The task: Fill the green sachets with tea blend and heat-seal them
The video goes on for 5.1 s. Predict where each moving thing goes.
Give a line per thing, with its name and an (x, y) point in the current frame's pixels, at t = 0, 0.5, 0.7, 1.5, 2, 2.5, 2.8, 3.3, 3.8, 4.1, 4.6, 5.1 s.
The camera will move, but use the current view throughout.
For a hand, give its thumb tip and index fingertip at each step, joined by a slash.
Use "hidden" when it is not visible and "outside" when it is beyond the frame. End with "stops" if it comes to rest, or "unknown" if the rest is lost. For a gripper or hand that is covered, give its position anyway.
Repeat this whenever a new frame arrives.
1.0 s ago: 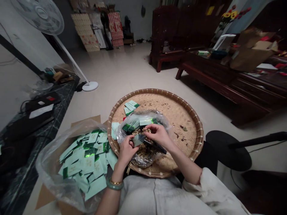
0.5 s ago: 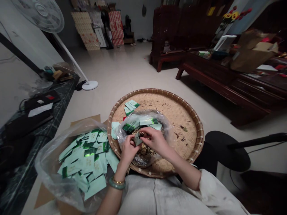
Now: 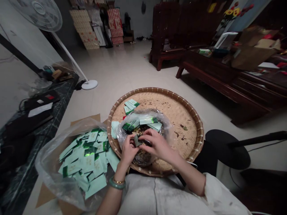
green tea sachet: (137, 141) (138, 141) (138, 142) (133, 140) (136, 140) (136, 141) (137, 140) (135, 143) (143, 140) (145, 142) stops
left hand: (140, 145)/(136, 137) (140, 148)/(137, 139) (140, 147)/(136, 139) (137, 143)/(130, 136) (139, 145)/(135, 137) (140, 144)/(135, 137) (139, 144)/(135, 137) (140, 145)/(135, 136) (139, 142)/(140, 142) (141, 139)/(141, 141) (146, 143)/(144, 140) (149, 145)/(146, 141)
right hand: (142, 143)/(139, 139) (141, 141)/(143, 142) (139, 142)/(142, 143) (143, 144)/(141, 143) (143, 140)/(137, 137) (140, 138)/(137, 138) (142, 137)/(134, 136) (139, 148)/(138, 142) (147, 137)/(147, 138) (144, 141)/(148, 143) (145, 140)/(149, 145) (144, 137)/(150, 140)

